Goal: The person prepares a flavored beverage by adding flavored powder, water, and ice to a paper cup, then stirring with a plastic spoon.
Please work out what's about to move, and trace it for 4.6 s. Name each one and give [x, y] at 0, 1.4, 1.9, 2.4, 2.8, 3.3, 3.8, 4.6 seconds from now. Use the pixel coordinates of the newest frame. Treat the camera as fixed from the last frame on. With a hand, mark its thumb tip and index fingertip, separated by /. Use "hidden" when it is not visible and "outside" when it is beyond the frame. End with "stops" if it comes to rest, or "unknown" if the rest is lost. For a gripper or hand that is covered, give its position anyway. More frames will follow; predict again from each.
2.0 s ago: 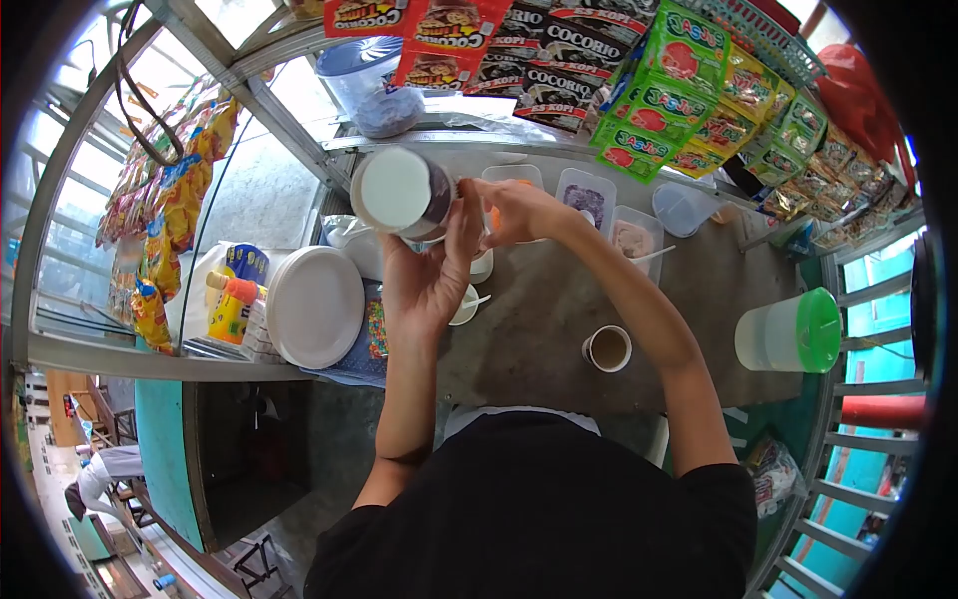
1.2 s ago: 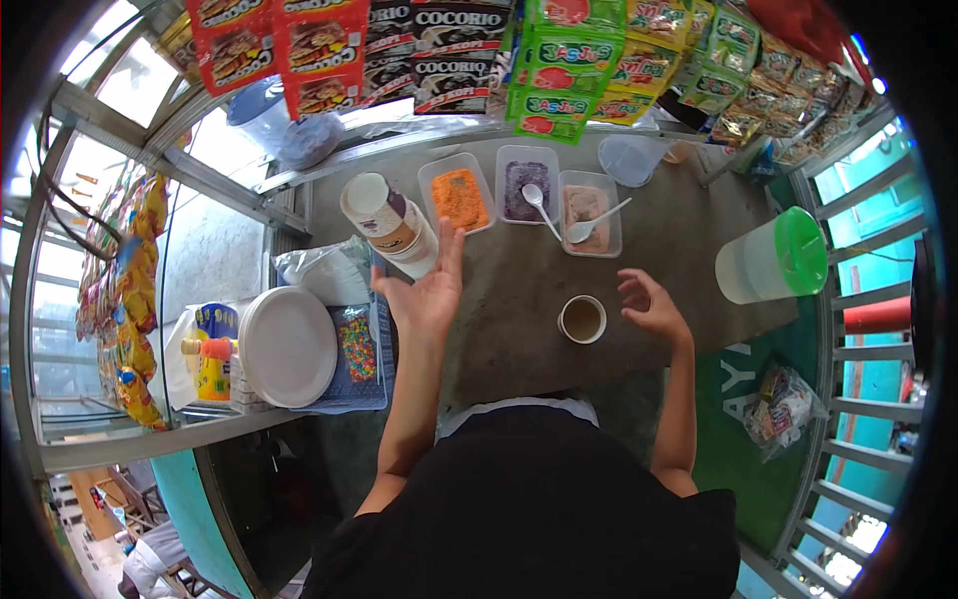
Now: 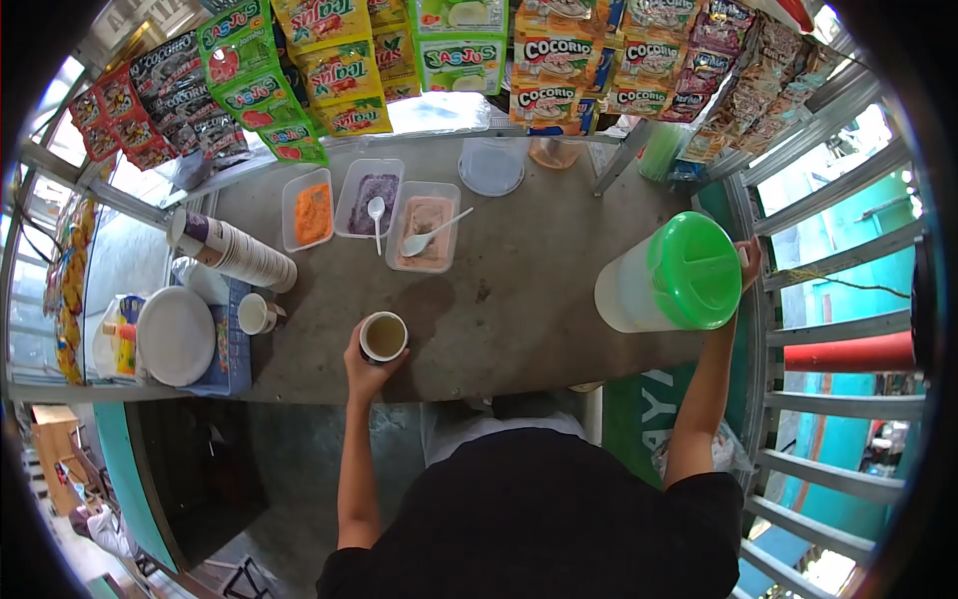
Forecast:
paper cup with brown drink: [383, 337] [590, 206] [614, 208] [610, 217] stops
white and purple paper cup: [186, 229] [186, 229] [186, 229] [186, 229] [186, 229] [186, 229] [186, 229] [160, 224]
water pitcher with green lid: [671, 279] [733, 313] [733, 314] [733, 314] [733, 313] [728, 295] stops
left hand: [405, 350]/[378, 318] [602, 225]/[584, 189] [622, 224]/[608, 190] [609, 238]/[612, 200] [612, 251]/[589, 201] [521, 302]/[489, 266] [308, 345]/[304, 340] [171, 217]/[154, 205]
right hand: [736, 246]/[743, 235] [778, 371]/[762, 366] [775, 374]/[761, 369] [776, 373]/[760, 371] [777, 370]/[762, 366] [780, 346]/[767, 345] [754, 333]/[757, 360] [470, 327]/[473, 324]

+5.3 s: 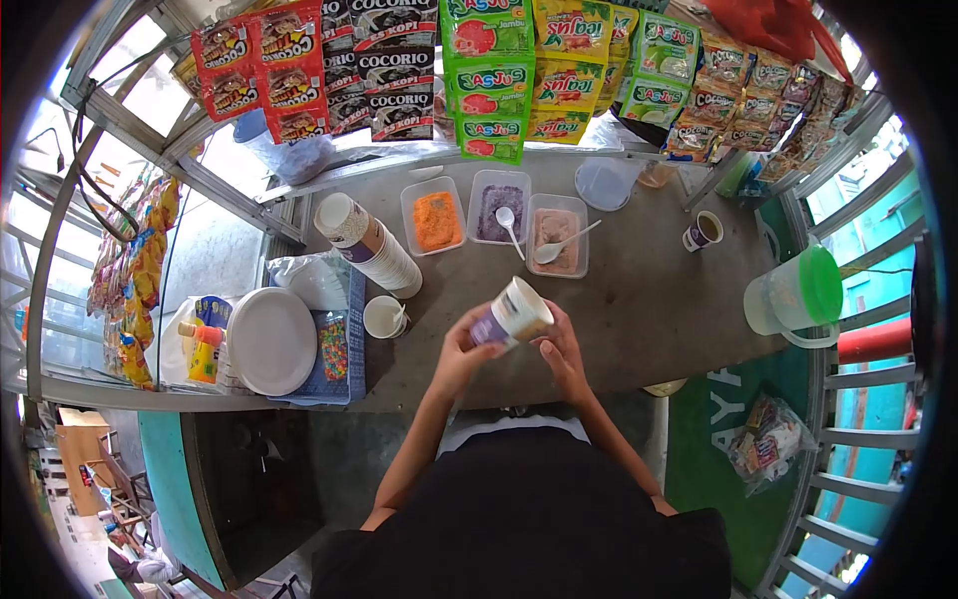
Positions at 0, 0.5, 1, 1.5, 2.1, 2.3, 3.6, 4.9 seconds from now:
white and purple paper cup: [512, 314] [513, 333] stops
white plastic spoon: [509, 229] [509, 229] [506, 219] [521, 210] [510, 229] [515, 226] [512, 239] [509, 241]
clear tub of purple powder: [500, 208] [500, 208] [500, 208] [502, 230] stops
left hand: [499, 345]/[494, 310] [510, 357]/[502, 320] [494, 254]/[487, 254] [487, 256]/[494, 264] [488, 257]/[493, 267] [488, 258]/[493, 269] [496, 256]/[498, 266] [486, 257]/[492, 264]
right hand: [534, 343]/[543, 300] [537, 313]/[536, 311] [512, 233]/[522, 228] [532, 220]/[532, 214] [526, 243]/[525, 240] [530, 237]/[529, 236] [520, 247]/[523, 255] [522, 244]/[522, 243]

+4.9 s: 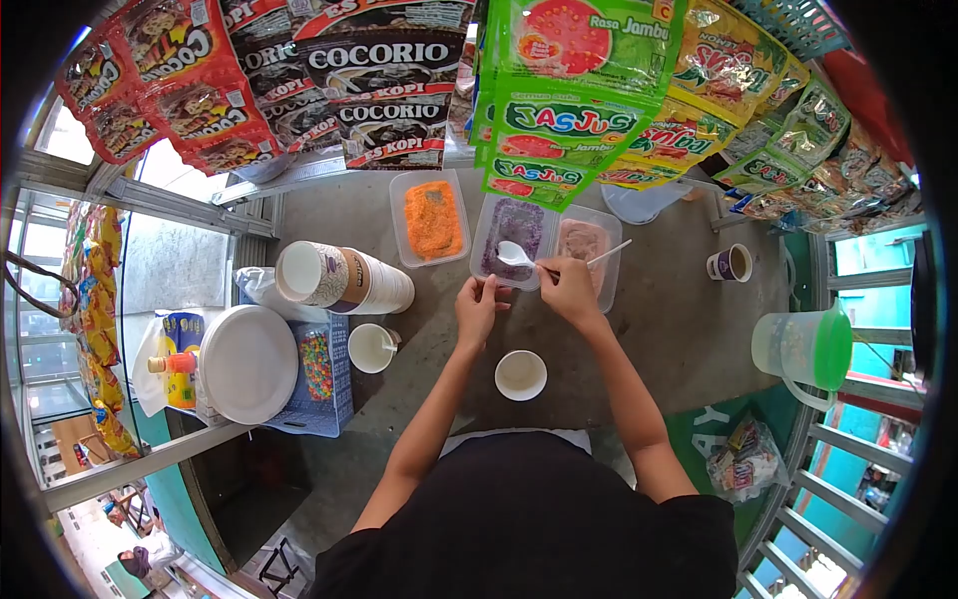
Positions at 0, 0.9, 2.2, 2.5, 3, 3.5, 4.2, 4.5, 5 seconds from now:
white and purple paper cup: [521, 374] [520, 373] [520, 363] [507, 341] [505, 321] stops
white plastic spoon: [521, 259] [553, 373] [554, 365] [544, 274] [518, 259] [524, 246] [523, 254] [524, 240] [526, 247]
left hand: [492, 274]/[498, 282] [516, 401]/[515, 341] [523, 387]/[519, 344] [510, 364]/[498, 316] [507, 350]/[498, 300] unknown
right hand: [538, 267]/[537, 264] [573, 384]/[567, 374] [573, 376]/[567, 364] [570, 294]/[564, 277] [540, 282]/[531, 267] [549, 268]/[539, 253] [543, 280]/[537, 264] [548, 261]/[538, 244] [551, 265]/[542, 252]

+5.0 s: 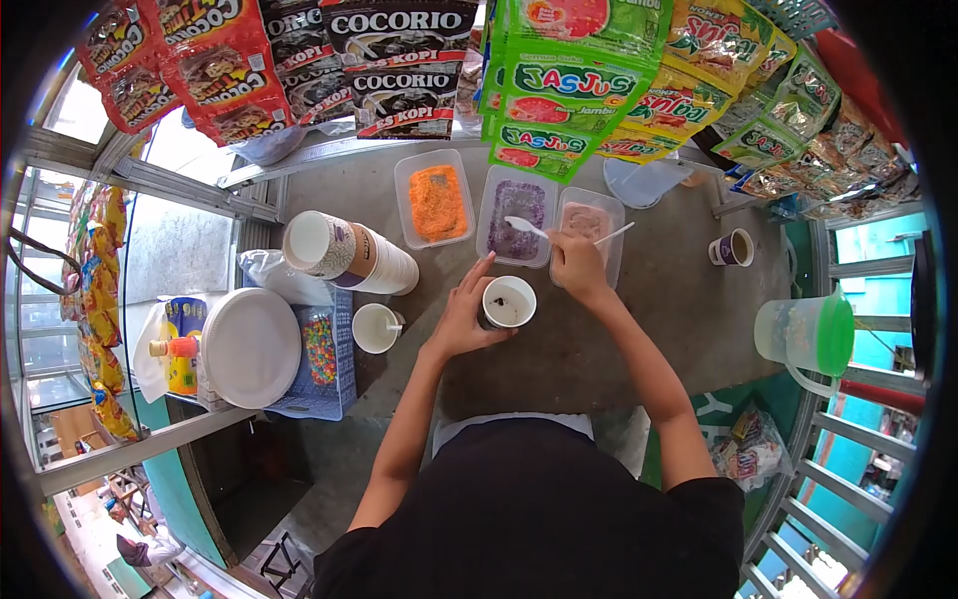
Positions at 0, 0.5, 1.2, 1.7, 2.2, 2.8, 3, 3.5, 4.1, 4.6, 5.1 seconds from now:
white and purple paper cup: [507, 302] [512, 305] [506, 298] [506, 298] [505, 298] [505, 298] [505, 297] [507, 296] [491, 297] stops
white plastic spoon: [530, 228] [531, 237] [521, 238] [510, 250] [524, 246] [519, 256] [512, 254] [514, 254] [530, 252] [521, 299] [512, 302]
right hand: [555, 245]/[546, 233] [555, 249]/[548, 240] [540, 250]/[534, 245] [530, 257]/[524, 249] [545, 253]/[539, 247] [539, 261]/[535, 254] [536, 261]/[530, 252] [539, 262]/[532, 254] [556, 260]/[547, 258] [552, 316]/[543, 303] [547, 322]/[537, 307]

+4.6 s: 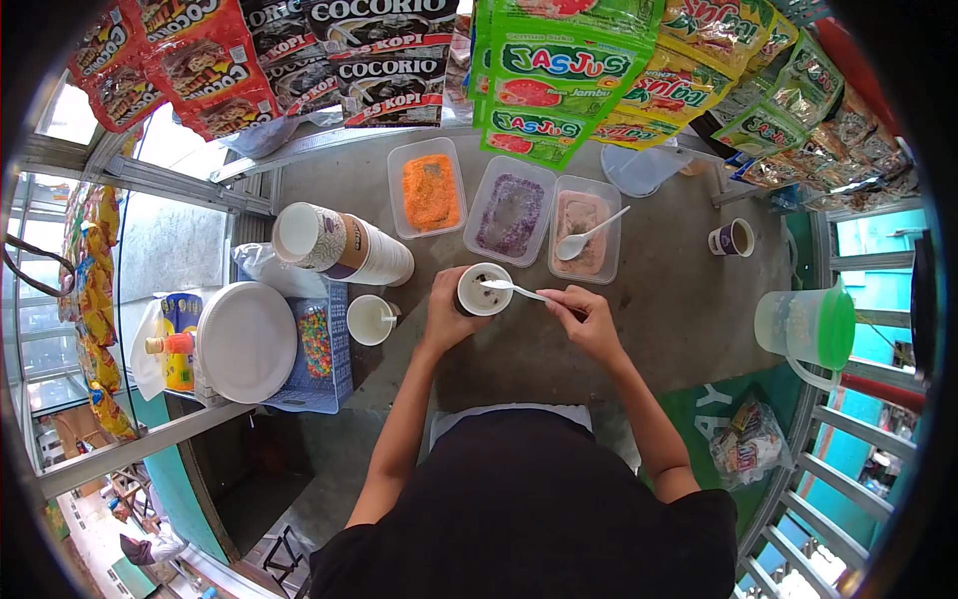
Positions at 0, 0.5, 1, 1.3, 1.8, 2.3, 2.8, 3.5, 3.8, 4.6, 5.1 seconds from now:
white plastic spoon: [516, 289] [507, 292] [512, 296] [519, 292] [524, 294] [529, 299] [531, 306] [534, 305] [528, 309] [549, 310] [508, 239]
left hand: [489, 312]/[478, 271] [493, 309]/[477, 271] [495, 310]/[479, 272] [499, 310]/[485, 271] [500, 313]/[489, 271] [510, 337]/[478, 283] [519, 339]/[502, 296] [444, 312]/[491, 283] [430, 307]/[491, 284] [493, 325]/[478, 296] [496, 329]/[473, 301]
right hand: [549, 306]/[539, 293] [543, 312]/[532, 297] [551, 327]/[537, 309] [547, 319]/[540, 302] [551, 321]/[546, 307] [552, 320]/[547, 312] [556, 326]/[550, 325] [562, 325]/[556, 322] [556, 331]/[551, 328] [576, 321]/[570, 326] [526, 252]/[529, 247]

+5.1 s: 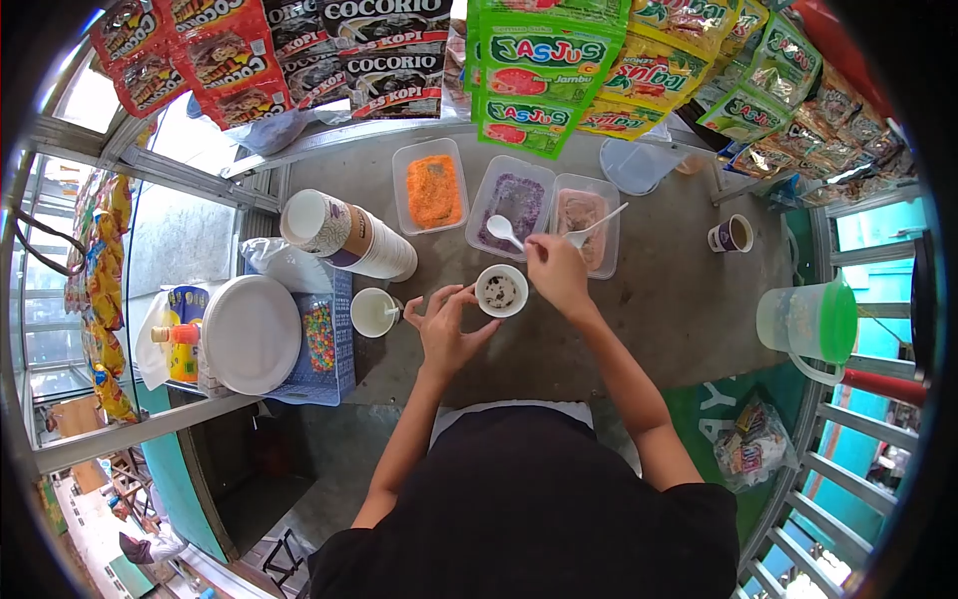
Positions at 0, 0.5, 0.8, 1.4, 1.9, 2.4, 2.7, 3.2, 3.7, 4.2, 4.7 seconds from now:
white and purple paper cup: [501, 291] [501, 297] [509, 324] [512, 327] [593, 325] [636, 335] [639, 327] [678, 327] [712, 322] [706, 320] [692, 322]
water pitcher with green lid: [805, 320] [805, 320] [805, 320] [805, 320] [805, 320] [811, 317] [798, 308] [803, 317] [797, 317] [786, 319] [780, 322]
left hand: [497, 321]/[474, 293] [512, 320]/[483, 282] [518, 342]/[494, 296] [525, 345]/[510, 314] [609, 339]/[592, 315] [647, 349]/[629, 321] [649, 345]/[633, 312] [676, 347]/[672, 305] [706, 340]/[711, 303] [702, 342]/[704, 298] [691, 337]/[689, 302]
right hand: [526, 247]/[529, 242] [558, 269]/[559, 262] [579, 302]/[576, 297] [600, 337]/[595, 334] [792, 350]/[798, 360] [851, 359]/[850, 336] [840, 335]/[838, 317] [844, 328]/[840, 289] [835, 324]/[828, 282] [819, 323]/[816, 277] [809, 324]/[808, 280]

